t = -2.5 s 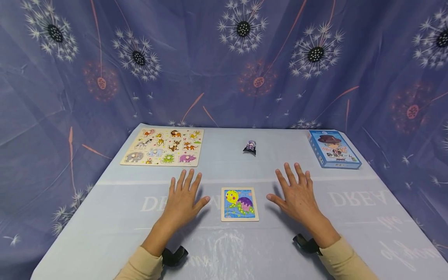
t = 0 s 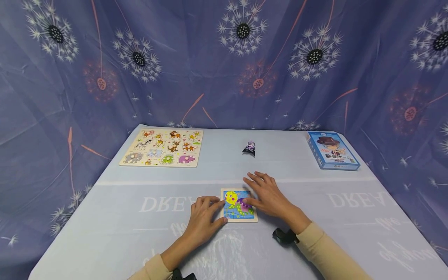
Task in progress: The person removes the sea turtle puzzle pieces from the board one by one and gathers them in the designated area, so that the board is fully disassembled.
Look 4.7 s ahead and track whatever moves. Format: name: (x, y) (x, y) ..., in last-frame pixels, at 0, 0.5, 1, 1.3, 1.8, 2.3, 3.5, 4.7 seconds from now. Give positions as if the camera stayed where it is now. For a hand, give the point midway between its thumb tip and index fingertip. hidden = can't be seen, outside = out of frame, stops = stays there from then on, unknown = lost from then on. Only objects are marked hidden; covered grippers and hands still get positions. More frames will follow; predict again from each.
right hand: (244, 191) (241, 192) (231, 195) stops

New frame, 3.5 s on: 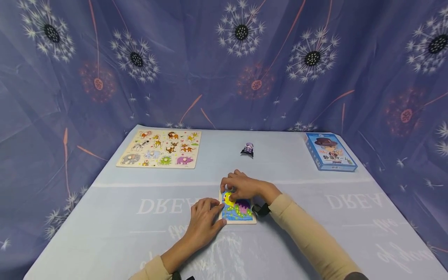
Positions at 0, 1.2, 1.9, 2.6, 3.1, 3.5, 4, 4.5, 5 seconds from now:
blue corner puzzle piece with yellow turtle head: (227, 197) (228, 198) (227, 196) (226, 194) (226, 193) (239, 188) (275, 186) (284, 187) (283, 187)
right hand: (226, 198) (229, 198) (227, 196) (227, 195) (228, 195) (243, 189) (279, 188) (289, 188) (270, 186)

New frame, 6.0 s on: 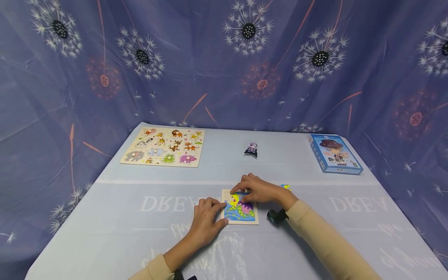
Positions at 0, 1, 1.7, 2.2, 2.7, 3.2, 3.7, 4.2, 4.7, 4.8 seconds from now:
blue and yellow edge puzzle piece: (238, 198) (238, 198) (239, 196) (239, 196) (237, 194) (237, 194) (276, 185) (297, 188) stops
right hand: (236, 199) (237, 200) (242, 198) (241, 198) (238, 196) (239, 196) (278, 187) (303, 191) (302, 190) (298, 190)

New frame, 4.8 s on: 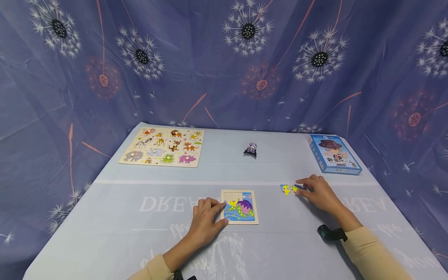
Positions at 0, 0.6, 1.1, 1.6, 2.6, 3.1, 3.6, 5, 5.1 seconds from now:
left hand: (226, 214) (226, 214) (228, 214) (245, 214) unknown
right hand: (297, 190) (249, 198) (246, 199) (246, 199) (247, 201) (247, 201) (247, 199) (252, 194) (258, 192)

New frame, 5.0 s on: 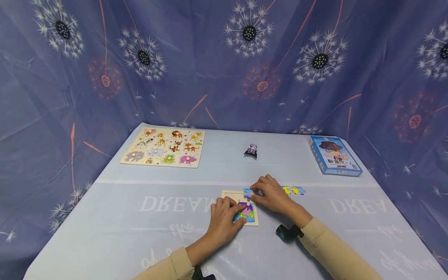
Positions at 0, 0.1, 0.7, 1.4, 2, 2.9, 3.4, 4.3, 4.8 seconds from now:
blue corner puzzle piece with purple tab: (249, 193) (253, 191) (311, 192) stops
left hand: (246, 215) (247, 216) (246, 216) (246, 216) (233, 214) (226, 206) stops
right hand: (253, 195) (258, 192) (316, 193) (318, 192) (285, 195) (233, 207) stops

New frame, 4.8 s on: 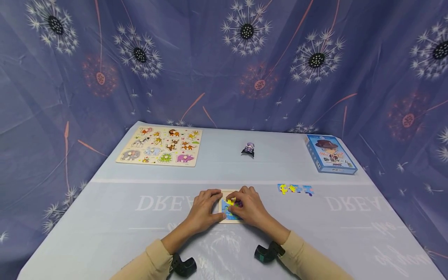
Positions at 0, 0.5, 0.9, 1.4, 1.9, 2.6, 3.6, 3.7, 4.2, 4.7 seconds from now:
blue puzzle piece with yellow turtle neck and flipper: (227, 204) (229, 202) (227, 204) (227, 204) (231, 200) (286, 199) stops
right hand: (228, 206) (230, 204) (229, 207) (229, 207) (235, 203) (291, 203) (287, 201) (280, 202) (243, 206) (238, 207)

